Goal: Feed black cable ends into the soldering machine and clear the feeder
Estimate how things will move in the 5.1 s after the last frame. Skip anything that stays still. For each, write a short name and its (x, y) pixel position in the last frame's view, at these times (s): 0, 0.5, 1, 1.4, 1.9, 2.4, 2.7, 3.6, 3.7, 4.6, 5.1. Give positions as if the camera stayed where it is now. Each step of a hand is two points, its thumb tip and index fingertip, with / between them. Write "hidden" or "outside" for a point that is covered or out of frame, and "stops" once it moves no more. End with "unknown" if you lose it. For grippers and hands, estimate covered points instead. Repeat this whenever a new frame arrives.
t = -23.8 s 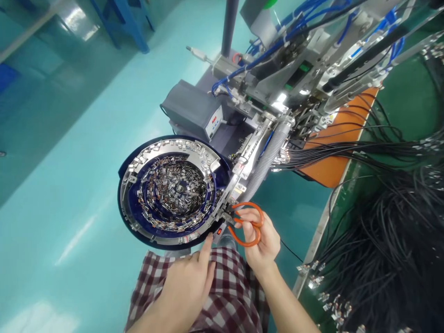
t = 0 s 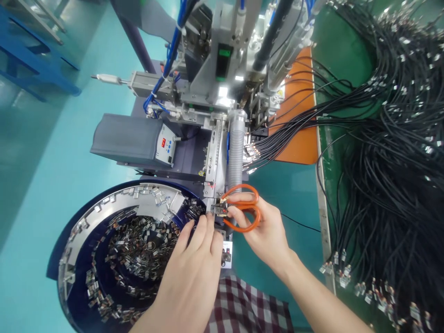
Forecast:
orange-handled scissors: (237, 207) (237, 208) (238, 208) (238, 211) (240, 213) (240, 219) (263, 229) (240, 202) (239, 201) (257, 237) (235, 225)
left hand: (213, 249)/(219, 231) (211, 244)/(219, 228) (211, 241)/(221, 227) (211, 252)/(219, 239) (210, 234)/(216, 216) (202, 220)/(213, 203) (199, 215)/(214, 204) (204, 217)/(215, 202) (201, 217)/(215, 202) (198, 232)/(213, 211) (197, 234)/(210, 212)
right hand: (232, 209)/(230, 202) (232, 210)/(229, 202) (233, 208)/(231, 202) (234, 214)/(232, 205) (234, 217)/(232, 207) (234, 222)/(232, 212) (257, 228)/(261, 219) (237, 201)/(241, 202) (237, 200)/(240, 202) (253, 241)/(252, 224) (232, 226)/(226, 213)

